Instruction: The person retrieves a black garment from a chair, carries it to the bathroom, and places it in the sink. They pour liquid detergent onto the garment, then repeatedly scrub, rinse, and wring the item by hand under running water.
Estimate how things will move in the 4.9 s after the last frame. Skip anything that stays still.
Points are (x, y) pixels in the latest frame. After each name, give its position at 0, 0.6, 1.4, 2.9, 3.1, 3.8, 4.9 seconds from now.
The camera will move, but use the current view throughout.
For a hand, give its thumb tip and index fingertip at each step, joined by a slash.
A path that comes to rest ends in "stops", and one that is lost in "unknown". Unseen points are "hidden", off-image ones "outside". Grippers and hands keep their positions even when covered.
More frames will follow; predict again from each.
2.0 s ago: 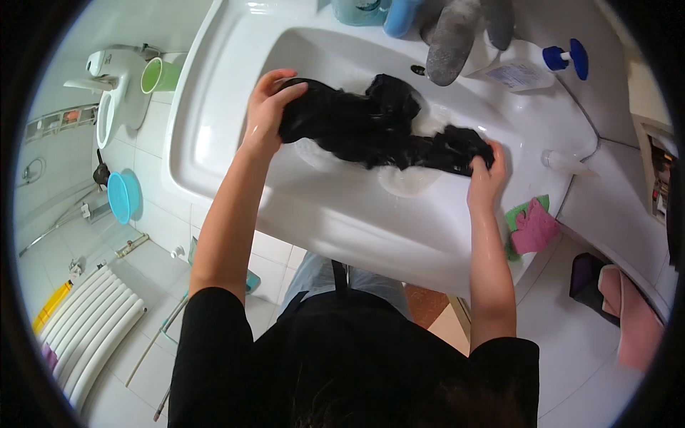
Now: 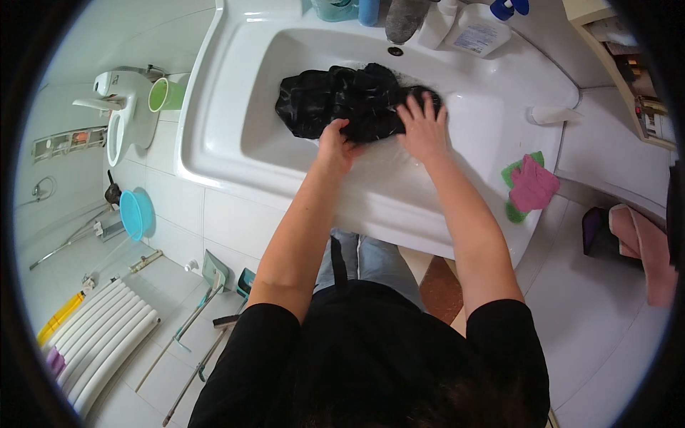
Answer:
black garment: (353, 104) (344, 103) (376, 125) (369, 103) (366, 107) (377, 114) (383, 97)
left hand: (344, 117)/(351, 122) (352, 120)/(360, 112) (344, 155)/(342, 124) (369, 121)/(368, 90) (372, 95)/(367, 71) (364, 120)/(370, 91) (367, 95)/(363, 68)
right hand: (396, 137)/(399, 104) (360, 115)/(363, 119) (398, 132)/(397, 120) (382, 122)/(385, 91) (380, 93)/(389, 75) (384, 129)/(397, 96) (392, 104)/(403, 81)

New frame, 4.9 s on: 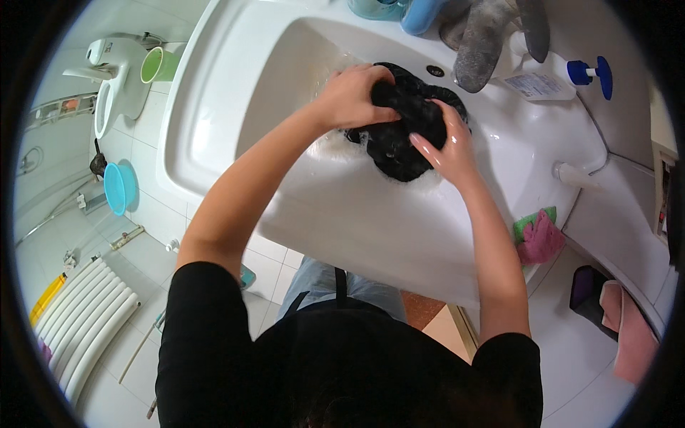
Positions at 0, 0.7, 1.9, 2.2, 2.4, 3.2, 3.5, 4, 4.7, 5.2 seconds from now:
black garment: (407, 121) (398, 124) (384, 137) (388, 127) (395, 121) (380, 127) (451, 141) (455, 168) (417, 174) (462, 191)
left hand: (389, 115)/(388, 81) (384, 102)/(386, 80) (351, 148)/(374, 101) (377, 121)/(382, 96) (377, 113)/(382, 82) (381, 183)/(396, 133) (440, 149)/(439, 122) (421, 94)/(427, 69) (361, 126)/(370, 131) (198, 66)/(417, 20)
right hand: (416, 132)/(432, 106) (411, 104)/(416, 92) (404, 156)/(401, 121) (396, 118)/(405, 91) (410, 104)/(415, 85) (437, 178)/(441, 147) (526, 217)/(554, 164) (518, 215)/(531, 183) (459, 153)/(465, 105) unknown

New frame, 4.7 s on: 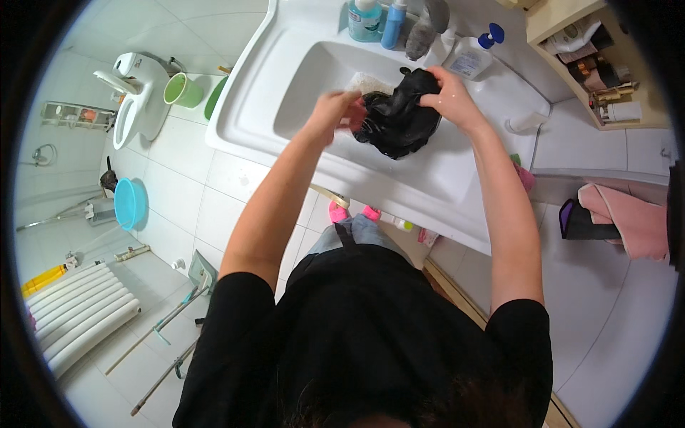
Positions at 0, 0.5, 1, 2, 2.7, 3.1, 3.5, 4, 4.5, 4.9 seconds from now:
black garment: (398, 116) (403, 61) (361, 105) (364, 103) (379, 108) (361, 110) (362, 104) (362, 117) (382, 114) (365, 107)
left hand: (362, 94)/(367, 101) (299, 32)/(382, 24) (339, 96)/(342, 99) (358, 98)/(369, 94) (368, 105)/(375, 108) (358, 118)/(363, 119) (371, 104)/(380, 98) (354, 118)/(368, 115) (362, 115)/(364, 112) (359, 128)/(363, 130)
right hand: (419, 95)/(419, 72) (464, 78)/(478, 21) (397, 134)/(402, 120) (376, 99)/(377, 103) (412, 117)/(423, 115) (389, 143)/(394, 123) (370, 130)/(377, 111) (371, 114)/(376, 112) (417, 135)/(429, 119) (389, 138)/(395, 115)

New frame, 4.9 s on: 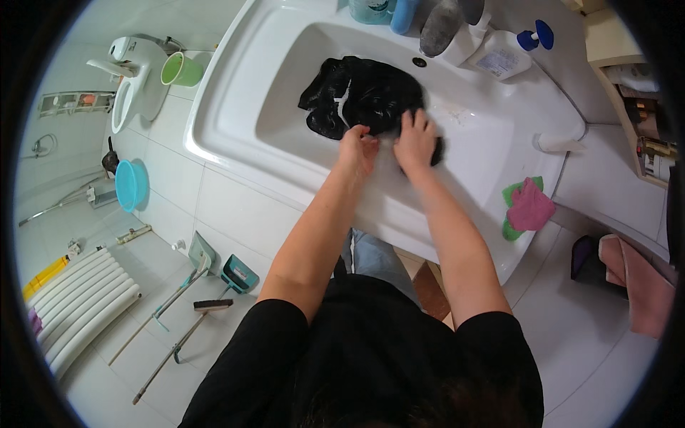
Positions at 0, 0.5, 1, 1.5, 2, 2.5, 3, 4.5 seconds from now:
black garment: (369, 100) (379, 119) (370, 100) (368, 118) (398, 130) (387, 110) (370, 78) (352, 89)
left hand: (361, 125)/(366, 127) (348, 95)/(375, 90) (335, 91)/(318, 78) (353, 119)/(364, 130) (361, 102)/(401, 93) (355, 76)/(388, 66) (363, 62)/(375, 56) (348, 80)/(352, 75)
right hand: (396, 137)/(404, 111) (386, 155)/(383, 118) (420, 120)/(431, 105) (395, 155)/(391, 136) (407, 169)/(406, 150) (421, 146)/(415, 120) (414, 95)/(406, 83) (428, 82)/(422, 81)

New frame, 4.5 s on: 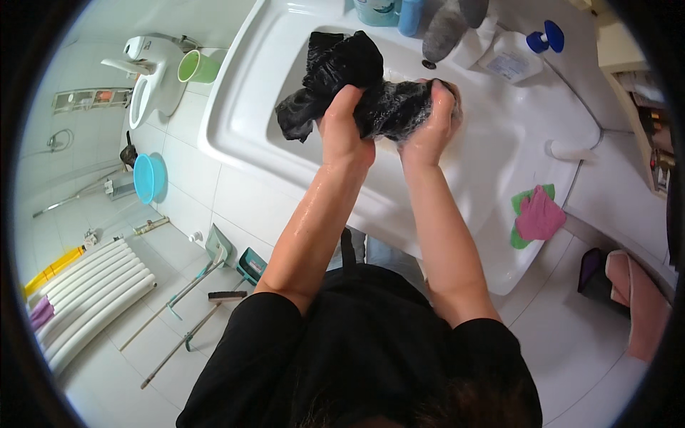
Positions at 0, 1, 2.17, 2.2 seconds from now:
black garment: (359, 94) (384, 163) (307, 166) (306, 166)
left hand: (354, 86)/(359, 79) (376, 134)/(388, 136) (275, 145)/(290, 141) (275, 145)/(290, 141)
right hand: (437, 87)/(431, 85) (426, 100)/(396, 82) (414, 129)/(411, 123) (414, 128)/(411, 123)

